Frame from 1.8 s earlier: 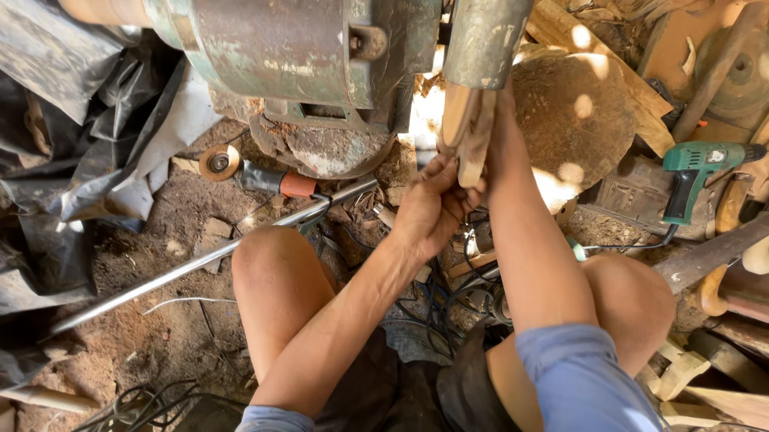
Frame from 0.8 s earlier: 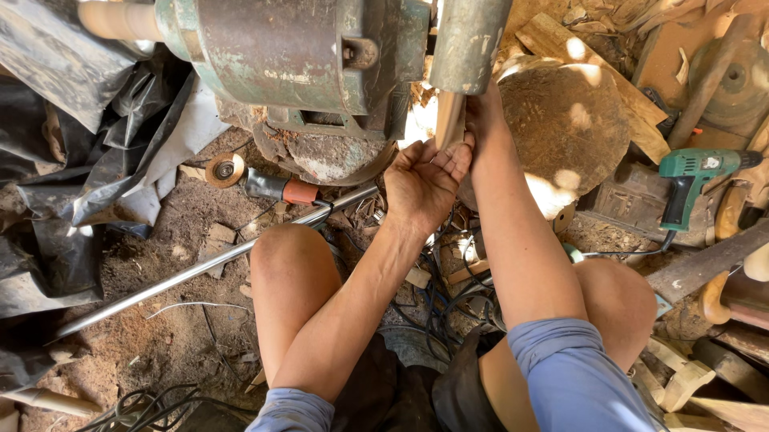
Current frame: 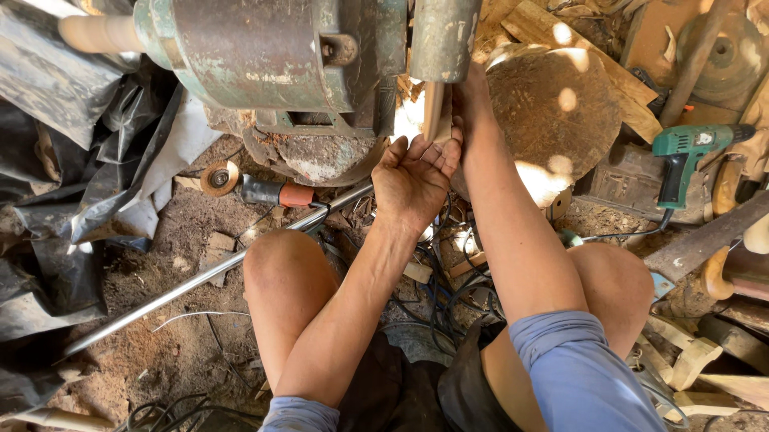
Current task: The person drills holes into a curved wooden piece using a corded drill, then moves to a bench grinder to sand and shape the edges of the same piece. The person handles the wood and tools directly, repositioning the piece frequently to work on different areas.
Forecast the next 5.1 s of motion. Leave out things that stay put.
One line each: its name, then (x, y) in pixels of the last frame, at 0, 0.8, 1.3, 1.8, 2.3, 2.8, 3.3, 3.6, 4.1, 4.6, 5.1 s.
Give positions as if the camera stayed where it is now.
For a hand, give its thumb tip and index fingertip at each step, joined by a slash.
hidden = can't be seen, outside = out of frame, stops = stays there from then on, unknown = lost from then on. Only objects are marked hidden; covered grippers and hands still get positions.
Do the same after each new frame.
curved wooden knife sheath: (445, 106) (443, 108) (444, 142) (438, 183) (434, 233) (432, 265) (533, 285) (548, 322) (539, 320) (512, 302) (439, 154)
left hand: (404, 140)/(429, 132) (422, 166)/(437, 167) (423, 229)/(429, 229) (414, 294)/(430, 283) (413, 354)/(424, 343) (414, 396)/(425, 378) (416, 411)/(416, 375) outside/(465, 403) outside outside/(479, 385) (457, 272)/(426, 214)
right hand: (453, 49)/(440, 62) (465, 69)/(439, 84) (464, 117)/(442, 127) (454, 178)/(431, 164) (449, 250)/(435, 209) (448, 290)/(431, 294) (572, 337)/(516, 283) (611, 325)/(534, 269) (596, 228)/(517, 205) (559, 219)/(492, 198) (462, 128)/(448, 124)

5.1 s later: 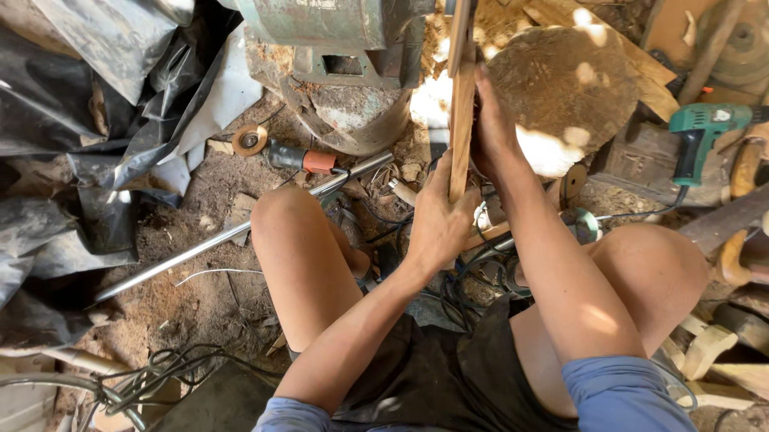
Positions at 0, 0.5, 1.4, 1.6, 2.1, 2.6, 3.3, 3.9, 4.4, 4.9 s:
curved wooden knife sheath: (463, 90) (456, 90) (500, 170) (531, 174) (521, 187) (529, 179) (491, 81) (480, 67) stops
left hand: (475, 195)/(447, 143) (464, 185)/(446, 133) (443, 308)/(447, 246) (439, 304)/(455, 249) (513, 252)/(539, 243) (521, 270)/(536, 242) (457, 142)/(474, 144) (453, 101)/(472, 108) stops
right hand: (486, 68)/(470, 77) (478, 70)/(472, 64) (527, 176)/(518, 127) (524, 215)/(497, 166) (503, 185)/(511, 156) (501, 193)/(520, 147) (520, 48)/(482, 60) (485, 16)/(474, 26) (482, 14)/(476, 15) (490, 21)/(485, 18)

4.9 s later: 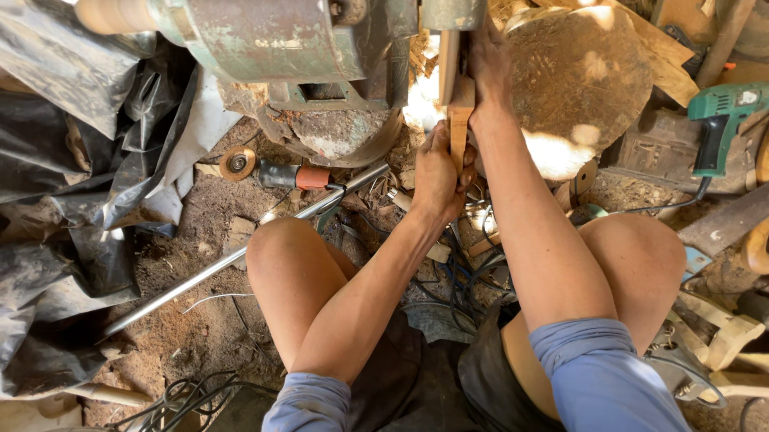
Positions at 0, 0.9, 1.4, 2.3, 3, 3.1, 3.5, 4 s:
curved wooden knife sheath: (464, 78) (458, 96) (454, 136) (442, 207) (561, 239) (562, 244) (579, 276) (558, 277)
left hand: (441, 125)/(465, 134) (439, 170)/(461, 176) (433, 229)/(455, 234) (423, 318)/(444, 319) (476, 355)/(474, 340) (498, 370)/(497, 341) (523, 383)/(541, 357) (509, 380)/(529, 360)
right hand: (476, 29)/(470, 23) (477, 59)/(468, 64) (477, 128)/(447, 132) (461, 235)/(435, 244) (612, 254)/(526, 223) (625, 239)/(542, 200) (646, 187)/(562, 170) (610, 194)/(551, 173)

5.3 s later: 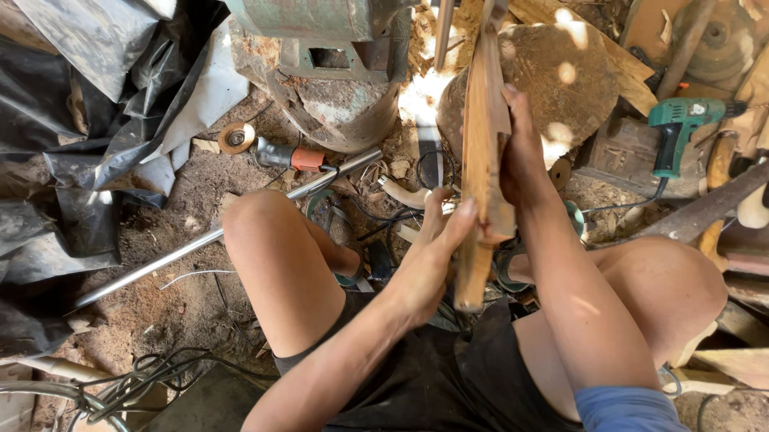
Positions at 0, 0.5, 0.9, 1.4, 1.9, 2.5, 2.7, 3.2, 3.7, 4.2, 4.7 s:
curved wooden knife sheath: (484, 150) (459, 143) (450, 141) (445, 158) (486, 169) (476, 151) (498, 134) (498, 139) (500, 152) (547, 169) (463, 188)
left hand: (470, 205)/(453, 191) (461, 221)/(446, 186) (451, 206)/(440, 177) (443, 225)/(440, 194) (473, 304)/(447, 229) (456, 130)/(495, 162) (475, 163)/(483, 165) (499, 220)/(469, 158) (458, 179)/(464, 177) (502, 201)/(501, 191) (491, 192)/(467, 159)
right hand: (511, 92)/(483, 96) (474, 54)/(474, 45) (466, 47)/(460, 38) (460, 68)/(461, 60) (526, 126)/(541, 87) (497, 151)/(482, 140) (520, 151)/(522, 133) (521, 119)/(499, 103) (560, 86)/(517, 75) (578, 120)/(544, 111) (515, 136)/(498, 127)

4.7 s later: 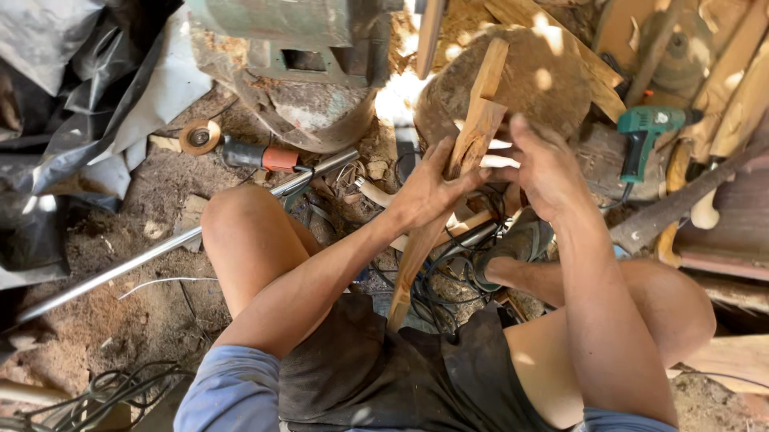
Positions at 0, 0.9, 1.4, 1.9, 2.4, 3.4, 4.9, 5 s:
curved wooden knife sheath: (454, 174) (423, 165) stops
left hand: (484, 179)/(455, 144) (456, 156)/(429, 114) (447, 147)/(429, 112) (442, 150)/(429, 114) (441, 154)/(426, 114) (443, 159)/(430, 117) (447, 150)/(435, 112) (445, 152)/(435, 115)
right hand: (509, 121)/(489, 112) (474, 86)/(466, 60) (458, 83)/(451, 61) (455, 86)/(449, 63) (452, 86)/(444, 67) (461, 96)/(451, 75) (452, 95)/(450, 67) (451, 96)/(449, 68)

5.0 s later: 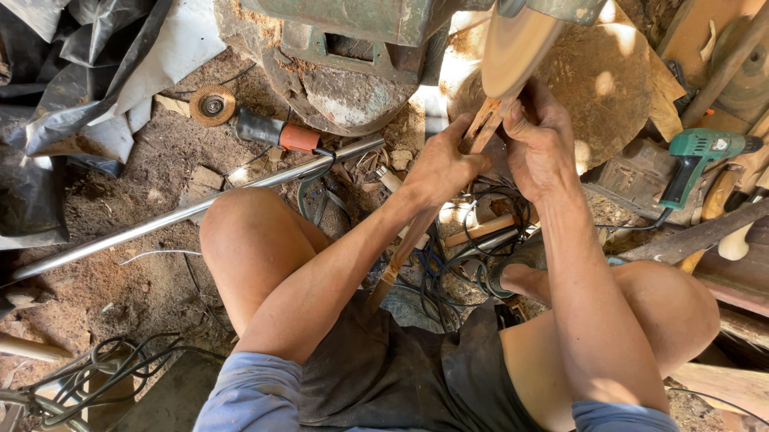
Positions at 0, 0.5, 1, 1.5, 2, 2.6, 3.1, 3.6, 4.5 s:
curved wooden knife sheath: (452, 174) (450, 172) (452, 172) (459, 163) (455, 170) (456, 169) (451, 169) (451, 168) (489, 147)
left hand: (485, 165)/(478, 117) (480, 172)/(474, 121) (475, 175)/(471, 127) (493, 162)/(487, 116) (494, 156)/(485, 114) (493, 158)/(485, 112) (485, 163)/(481, 119) (477, 171)/(475, 121) (481, 183)/(484, 112)
right hand: (508, 109)/(506, 69) (500, 115)/(508, 71) (499, 122)/(505, 79) (525, 102)/(522, 59) (520, 96)/(517, 57) (517, 97)/(521, 53) (506, 105)/(513, 63) (500, 112)/(512, 69) (523, 144)/(533, 77)

